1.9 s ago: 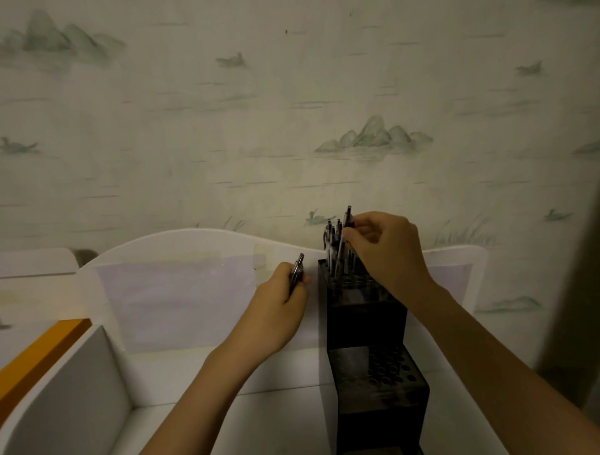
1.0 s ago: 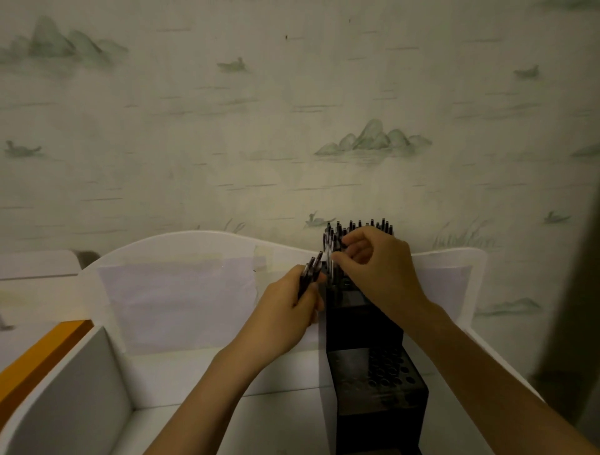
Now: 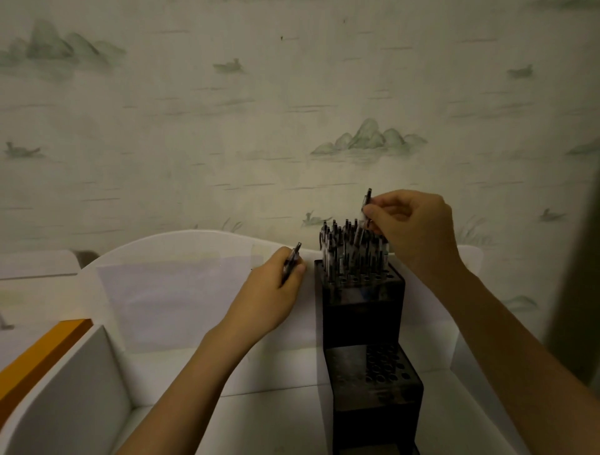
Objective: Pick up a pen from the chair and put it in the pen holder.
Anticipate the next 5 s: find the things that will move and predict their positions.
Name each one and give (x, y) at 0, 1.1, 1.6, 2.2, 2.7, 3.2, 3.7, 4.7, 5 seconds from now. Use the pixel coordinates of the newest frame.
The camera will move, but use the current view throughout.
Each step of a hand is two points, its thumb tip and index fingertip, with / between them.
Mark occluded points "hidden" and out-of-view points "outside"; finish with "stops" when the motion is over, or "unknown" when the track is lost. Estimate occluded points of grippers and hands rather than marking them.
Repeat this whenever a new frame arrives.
black click pen: (363, 216) (344, 262) hidden hidden hidden hidden hidden hidden hidden
black click pen: (290, 265) (306, 270) (328, 267) (366, 234) (355, 263) hidden hidden hidden hidden
left hand: (303, 261)/(301, 270) (314, 274)/(311, 283) (336, 278)/(338, 282) (309, 296)/(300, 264) (312, 297)/(302, 263) (312, 309)/(300, 274) (252, 383)/(232, 335) unknown
right hand: (368, 207)/(370, 204) (341, 245)/(347, 241) (332, 261)/(330, 257) (368, 218)/(371, 219) (353, 244)/(359, 239) (336, 289)/(343, 267) (267, 386)/(273, 341) outside outside

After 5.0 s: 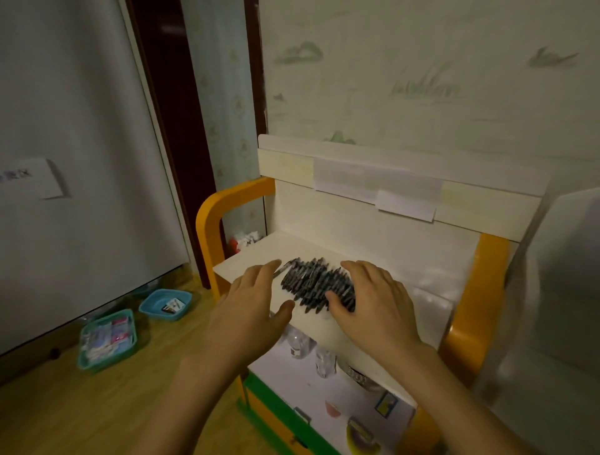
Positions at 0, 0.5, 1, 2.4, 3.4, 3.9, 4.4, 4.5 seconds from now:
bunch of black pens: hidden hidden hidden (313, 263) (318, 246) (330, 225) (401, 183) (433, 184)
black click pen: hidden hidden hidden hidden hidden hidden (421, 169) (459, 167)
left hand: (297, 294)/(281, 249) (310, 248)/(306, 225) (328, 270)/(308, 258) (327, 276)/(316, 269) (320, 254)/(315, 251) (331, 236)/(328, 232) (403, 194)/(396, 191) (433, 196)/(427, 194)
right hand: (330, 291)/(343, 262) (330, 257)/(344, 244) (338, 259)/(355, 251) (341, 263)/(355, 260) (339, 248)/(353, 256) (353, 226)/(370, 221) (423, 214)/(461, 197) (459, 224)/(507, 205)

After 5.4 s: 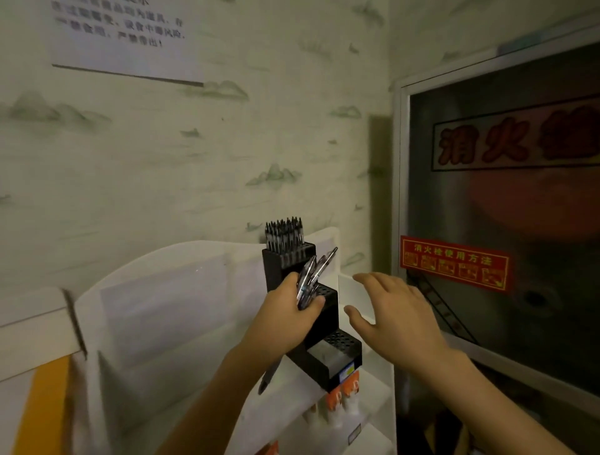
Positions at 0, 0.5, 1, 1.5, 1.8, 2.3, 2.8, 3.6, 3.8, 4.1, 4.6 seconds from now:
bunch of black pens: (307, 284) (310, 243) (313, 240) (299, 236) (287, 239) (281, 238) (282, 238) (294, 246) (295, 247) (297, 248) (290, 247)
black click pen: (322, 265) (319, 228) (320, 228) (317, 216) (312, 213) (300, 224) (300, 236) hidden hidden hidden hidden
black click pen: hidden hidden hidden hidden hidden hidden hidden (296, 235) (298, 234) (299, 236) (314, 214)
left hand: (321, 292)/(312, 288) (322, 247)/(313, 248) (323, 243)/(318, 238) (310, 239)/(304, 238) (296, 240)/(291, 240) (290, 240)/(284, 241) (291, 240)/(286, 239) (301, 248)/(299, 241) (302, 250)/(299, 245) (304, 251)/(301, 247) (297, 248)/(293, 248)
right hand: (344, 303)/(353, 270) (337, 258)/(339, 239) (326, 226)/(321, 227) (324, 209)/(322, 209) (315, 205)/(315, 204) (299, 216)/(299, 215) (297, 228)/(298, 226) (300, 230)/(293, 228) (304, 228)/(297, 229) (303, 228)/(297, 229) (314, 198)/(316, 199)

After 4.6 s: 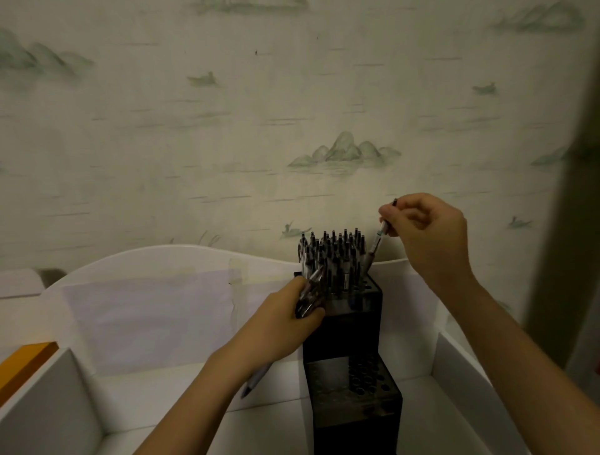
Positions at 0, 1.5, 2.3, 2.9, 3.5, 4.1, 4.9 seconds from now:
bunch of black pens: (309, 296) (323, 306) (313, 292) (306, 294) (306, 303) (299, 346) (264, 365)
black click pen: hidden (331, 288) (388, 229) (370, 253) (370, 263) hidden hidden
black click pen: hidden hidden hidden hidden hidden (307, 332) (318, 338)
left hand: (322, 303)/(316, 299) (335, 314)/(334, 306) (328, 293)/(327, 299) (320, 295)/(320, 301) (322, 302)/(319, 308) (316, 345)/(314, 347) (280, 357)/(282, 366)
right hand: (384, 208)/(389, 210) (335, 288)/(329, 285) (407, 207)/(405, 207) (374, 233)/(376, 233) (377, 258)/(387, 241) (313, 328)/(306, 322) (320, 313)/(321, 309)

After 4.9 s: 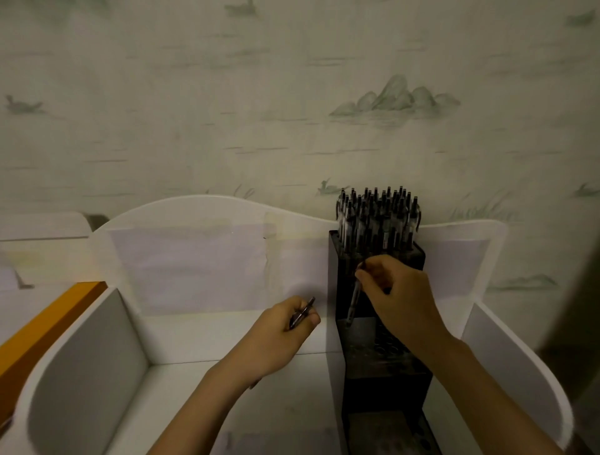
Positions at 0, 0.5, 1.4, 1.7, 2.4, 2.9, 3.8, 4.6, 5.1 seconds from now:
bunch of black pens: (300, 316) (303, 313) (324, 324) hidden hidden hidden hidden hidden hidden
black click pen: (355, 296) (347, 308) stops
black click pen: hidden hidden (347, 297) (386, 277) (359, 314) stops
black click pen: hidden hidden hidden (300, 333) (321, 301) (336, 301) (387, 288) (374, 312) (373, 317)
left hand: (317, 310)/(318, 319) (319, 306)/(319, 313) (337, 317)/(347, 327) (330, 294)/(333, 308) (325, 297)/(331, 300) (341, 301)/(345, 304) (346, 311)/(341, 289) (355, 312)/(346, 278) (362, 317)/(350, 283)
right hand: (359, 271)/(359, 267) (344, 293)/(347, 287) (360, 281)/(359, 275) (392, 254)/(397, 249) (355, 296)/(361, 290) (339, 308)/(339, 292) (389, 268)/(392, 261) (365, 287)/(370, 287) (371, 301)/(378, 296)

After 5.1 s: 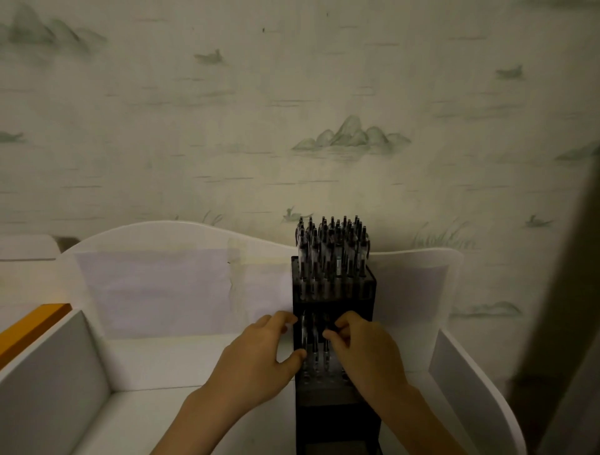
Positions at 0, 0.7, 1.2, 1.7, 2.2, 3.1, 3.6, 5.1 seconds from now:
left hand: (308, 342)/(301, 308) (249, 360)/(234, 313) outside outside outside outside outside outside
right hand: (325, 327)/(333, 322) (251, 369)/(263, 306) outside outside outside outside outside outside

